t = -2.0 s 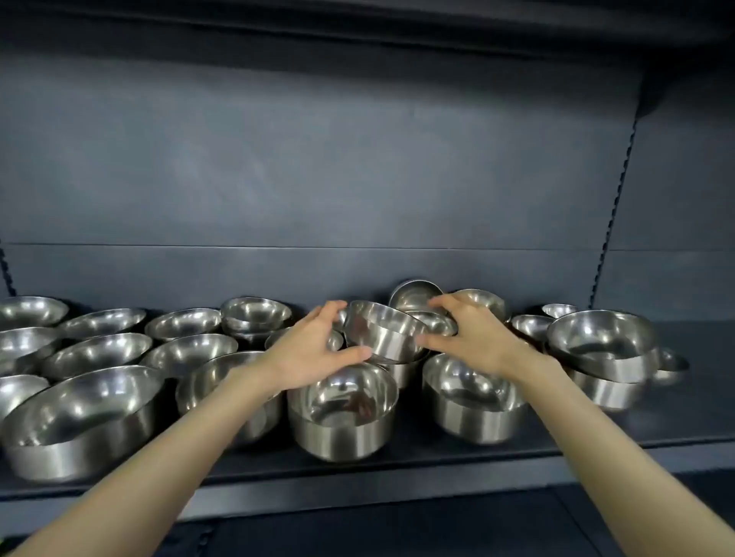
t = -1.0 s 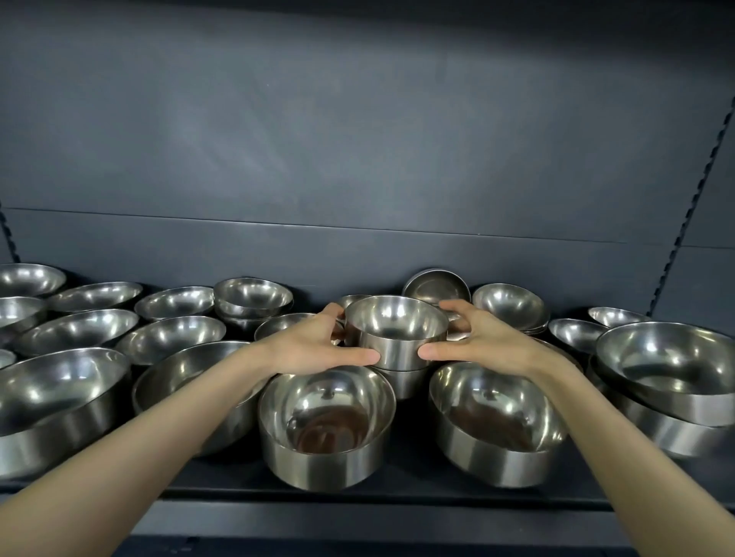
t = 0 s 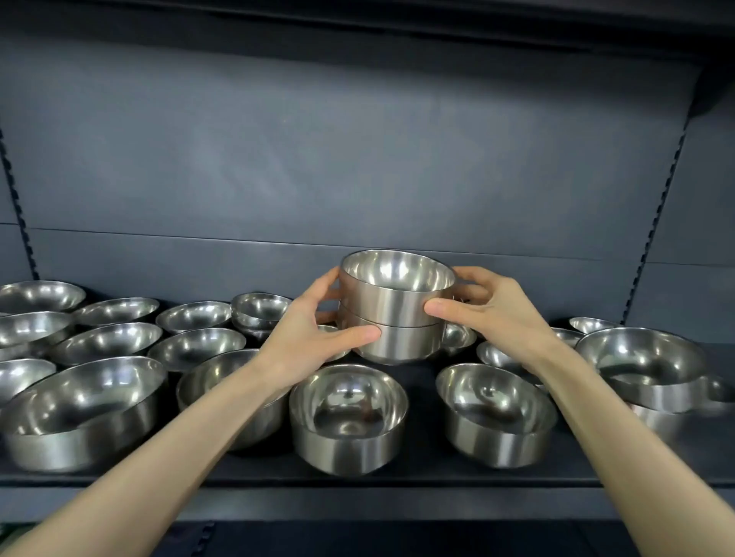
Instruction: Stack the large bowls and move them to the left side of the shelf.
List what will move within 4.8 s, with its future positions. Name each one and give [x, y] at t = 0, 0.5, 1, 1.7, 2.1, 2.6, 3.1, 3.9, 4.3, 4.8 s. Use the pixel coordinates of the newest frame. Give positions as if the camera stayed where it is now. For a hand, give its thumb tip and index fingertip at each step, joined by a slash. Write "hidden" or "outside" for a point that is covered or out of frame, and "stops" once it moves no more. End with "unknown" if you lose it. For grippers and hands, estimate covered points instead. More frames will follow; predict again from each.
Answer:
large steel bowl: [396, 286] [341, 335] [345, 358] [348, 361] [353, 356] [417, 300] [528, 310] [516, 320] [513, 319] [505, 298]
large steel bowl: [393, 341] [330, 405] [338, 423] [341, 424] [347, 416] [408, 369] [523, 369] [513, 373] [511, 371] [500, 352]
large steel bowl: [348, 418] [348, 418] [348, 418] [354, 446] [357, 440] [412, 398] [500, 397] [490, 400] [487, 398] [475, 379]
large steel bowl: [496, 413] [496, 413] [496, 413] [496, 413] [496, 413] [496, 413] [496, 413] [496, 413] [499, 442] [486, 428]
left hand: [379, 333]/[358, 263] [317, 393]/[294, 340] [324, 409]/[305, 376] [338, 452]/[296, 390] [346, 456]/[304, 391] [406, 418]/[356, 356] [523, 408]/[471, 359] [496, 422]/[445, 358] [494, 427]/[448, 360] [478, 412]/[437, 348]
right hand: [429, 307]/[430, 275] [388, 363]/[406, 331] [375, 386]/[387, 349] [363, 427]/[397, 356] [365, 411]/[399, 352] [433, 380]/[475, 300] [555, 373]/[564, 311] [547, 388]/[549, 330] [545, 396]/[547, 333] [540, 383]/[531, 325]

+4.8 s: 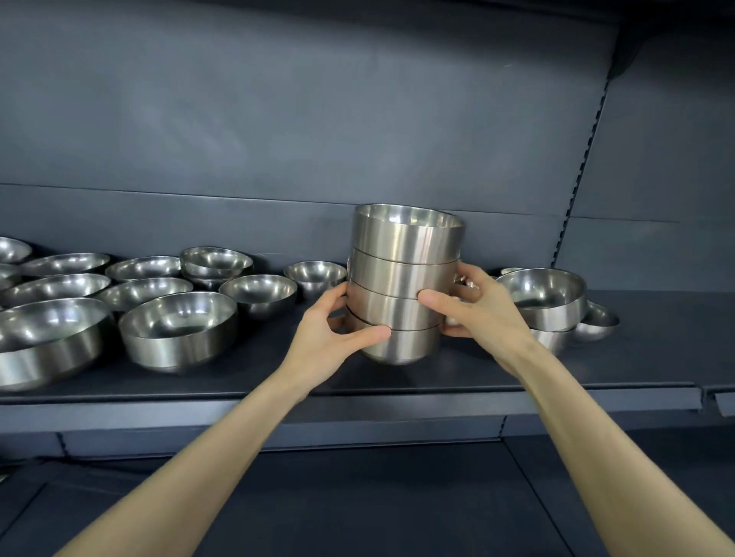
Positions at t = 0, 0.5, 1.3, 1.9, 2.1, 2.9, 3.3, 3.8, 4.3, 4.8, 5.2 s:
large steel bowl: [408, 233] [230, 174] [163, 199] [196, 209] [246, 211] [342, 205] stops
large steel bowl: [402, 279] [229, 227] [161, 245] [192, 256] [242, 257] [340, 240] stops
large steel bowl: [397, 312] [220, 268] [150, 281] [182, 293] [233, 293] [337, 268] stops
large steel bowl: [395, 346] [209, 308] [136, 317] [170, 328] [223, 327] [335, 294] stops
large steel bowl: [179, 330] [179, 330] [179, 330] [195, 364] [242, 362] [338, 321] [335, 318] [333, 319] [333, 320] [328, 316] [328, 316]
left hand: [385, 331]/[358, 283] [205, 295]/[190, 241] [137, 303]/[143, 267] [174, 315]/[176, 275] [227, 317]/[223, 282] [325, 285]/[316, 258] [323, 280]/[315, 256] [323, 280]/[311, 255] [322, 278]/[307, 267] [342, 284]/[340, 250] [452, 287]/[451, 240]
right hand: [422, 297]/[438, 260] [235, 246]/[281, 215] [139, 261]/[217, 236] [167, 276]/[243, 246] [226, 277]/[291, 243] [346, 251]/[372, 232] [346, 248]/[371, 232] [341, 248]/[371, 229] [347, 253]/[376, 233] [432, 275]/[453, 233] [555, 296]/[576, 247]

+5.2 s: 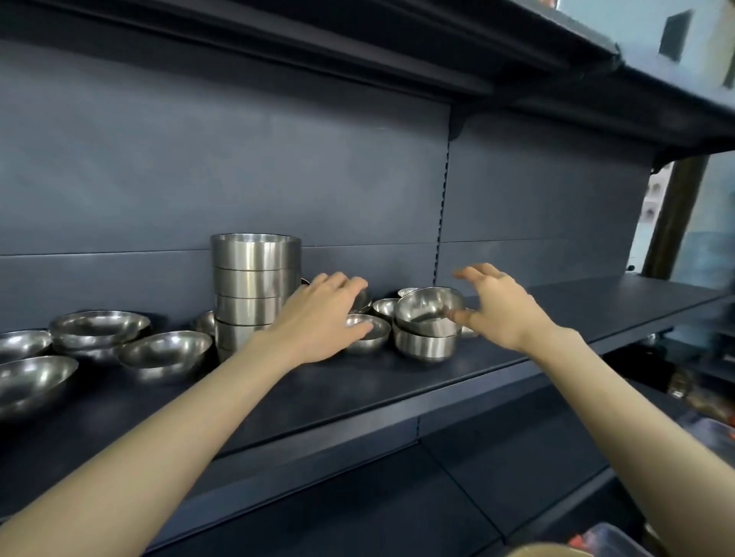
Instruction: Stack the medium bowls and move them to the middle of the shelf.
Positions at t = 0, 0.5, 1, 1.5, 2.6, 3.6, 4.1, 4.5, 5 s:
large steel bowl: [428, 310] [428, 310] [430, 310] [427, 315] [409, 303] outside outside outside outside
large steel bowl: [426, 343] [426, 343] [426, 343] [426, 347] [410, 350] outside outside outside outside
left hand: [374, 314]/[366, 275] [423, 336]/[405, 300] [439, 324]/[402, 284] [434, 322]/[396, 280] [417, 326]/[372, 286] outside outside outside outside
right hand: [447, 309]/[454, 270] [467, 329]/[470, 298] [439, 346]/[455, 295] [428, 351]/[454, 305] [422, 362]/[433, 313] outside outside outside outside

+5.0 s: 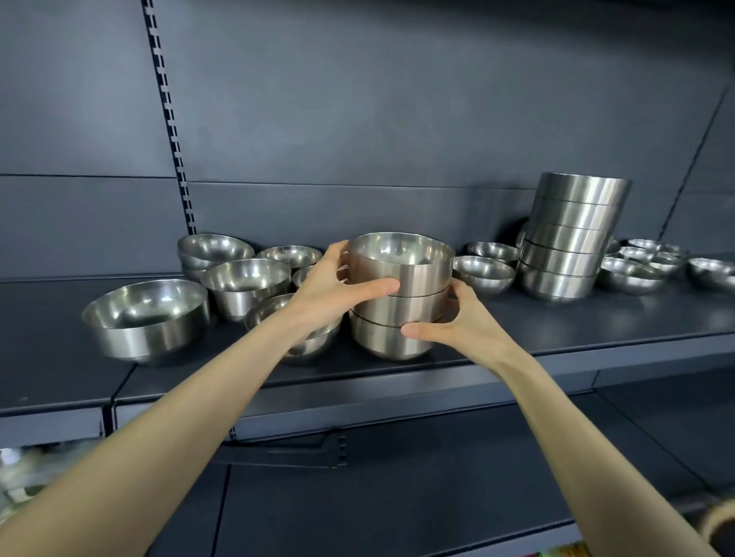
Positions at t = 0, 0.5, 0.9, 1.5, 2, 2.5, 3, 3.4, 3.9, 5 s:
large steel bowl: [400, 263] [403, 262] [418, 238] [259, 160] [56, 201] [104, 216] [94, 226] [89, 226] [68, 218] [232, 167]
large steel bowl: [397, 309] [401, 310] [417, 288] [265, 226] [72, 265] [116, 267] [105, 276] [102, 275] [82, 268] [235, 206]
large steel bowl: [394, 340] [396, 341] [409, 322] [277, 274] [114, 307] [145, 304] [135, 311] [133, 309] [115, 306] [242, 240]
large steel bowl: [147, 318] [147, 318] [147, 318] [147, 318] [147, 318] [147, 318] [147, 318] [138, 343] [121, 340] [244, 269]
left hand: [399, 288]/[364, 240] [403, 301]/[369, 236] [420, 275]/[381, 212] [245, 208]/[216, 165] [32, 249]/[54, 210] [79, 252]/[102, 224] [68, 259]/[105, 236] [68, 285]/[107, 243] [56, 283]/[60, 231] [226, 214]/[213, 184]
right hand: [401, 330]/[434, 276] [404, 342]/[421, 291] [419, 324]/[432, 273] [274, 276]/[310, 220] [73, 312]/[144, 262] [103, 302]/[182, 256] [66, 312]/[189, 267] [91, 338]/[170, 281] [96, 331]/[162, 278] [240, 255]/[283, 218]

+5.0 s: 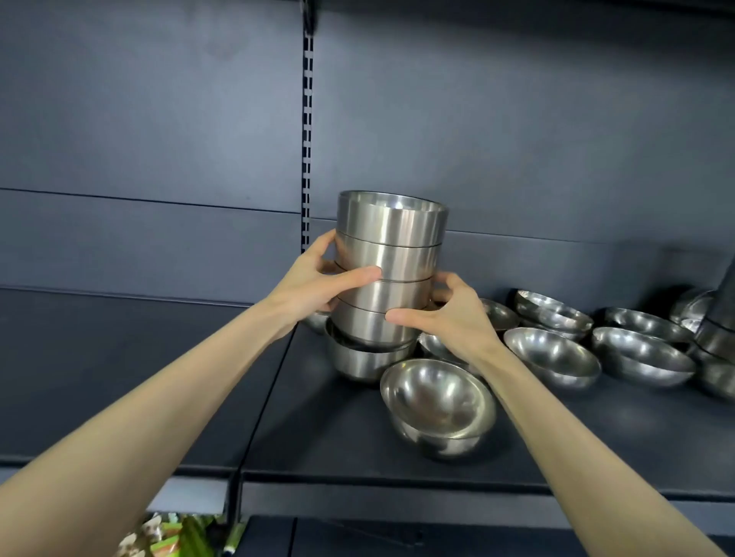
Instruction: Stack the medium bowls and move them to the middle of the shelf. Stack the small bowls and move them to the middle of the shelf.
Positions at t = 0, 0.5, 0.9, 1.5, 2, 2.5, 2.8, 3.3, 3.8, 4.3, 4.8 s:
large steel bowl: [392, 218] [383, 231] [383, 231] [357, 232] [309, 230] stops
large steel bowl: [386, 261] [378, 274] [378, 274] [353, 277] [308, 276] [304, 273] [306, 274] stops
large steel bowl: [380, 295] [375, 307] [373, 307] [349, 311] [306, 312] [303, 309] [305, 309] [309, 304] stops
large steel bowl: [376, 326] [371, 336] [369, 335] [347, 342] [307, 342] [303, 341] [304, 340] [309, 336] stops
large steel bowl: [367, 357] [367, 357] [367, 362] [343, 371] [301, 375] [299, 372] [301, 371] [308, 367] stops
medium rounded steel bowl: [438, 405] [438, 405] [438, 405] [438, 405] [438, 405] [438, 405] [438, 405] [438, 405] [438, 405] [438, 405] [452, 394]
left hand: [381, 270]/[359, 232] [372, 283]/[345, 240] [367, 287]/[345, 257] [340, 290]/[320, 252] [283, 291]/[274, 257] [280, 288]/[272, 250] [287, 285]/[274, 252] [301, 308]/[282, 277] [425, 481]/[389, 405] [421, 462]/[374, 392] [441, 440]/[406, 388]
right hand: [386, 317]/[419, 271] [380, 328]/[412, 281] [382, 333]/[410, 281] [355, 338]/[391, 288] [312, 340]/[353, 291] [306, 336]/[349, 285] [303, 336]/[351, 284] [388, 339]/[404, 294] [537, 461]/[525, 397] [496, 451]/[495, 392] [494, 426]/[502, 389]

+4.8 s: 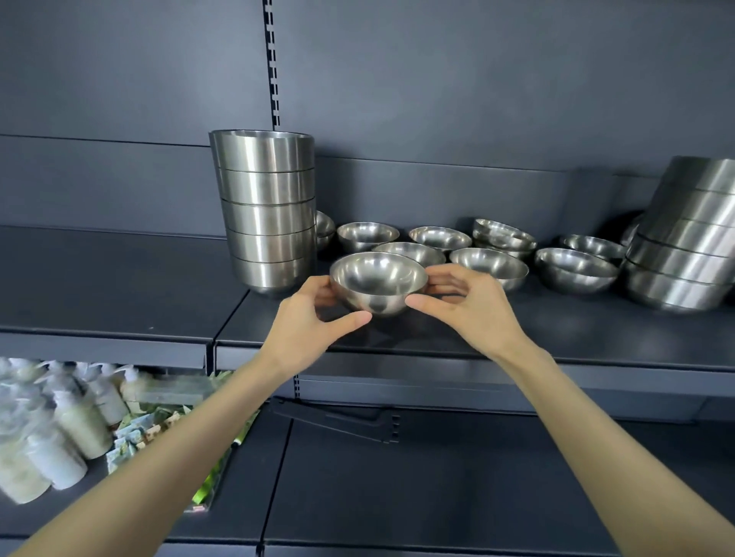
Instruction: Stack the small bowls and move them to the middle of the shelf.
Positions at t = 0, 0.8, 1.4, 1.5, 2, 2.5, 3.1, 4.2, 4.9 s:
medium rounded steel bowl: [378, 281] [418, 242] [405, 252] [401, 253] [394, 260] [393, 260] [393, 260] [508, 224] [499, 241]
medium rounded steel bowl: [410, 255] [410, 255] [410, 255] [410, 255] [410, 255] [410, 255] [393, 291] [508, 255] [500, 269]
left hand: [366, 314]/[345, 280] [414, 267]/[395, 251] [395, 279]/[379, 253] [392, 280]/[374, 253] [384, 286]/[369, 270] [382, 286]/[366, 263] [381, 298]/[368, 271] [500, 259]/[474, 234] [491, 274]/[471, 248]
right hand: [404, 299]/[414, 274] [439, 255]/[447, 237] [427, 265]/[436, 247] [422, 266]/[433, 250] [415, 275]/[425, 255] [415, 277]/[425, 257] [408, 280]/[418, 257] [541, 242]/[535, 221] [525, 262]/[528, 240]

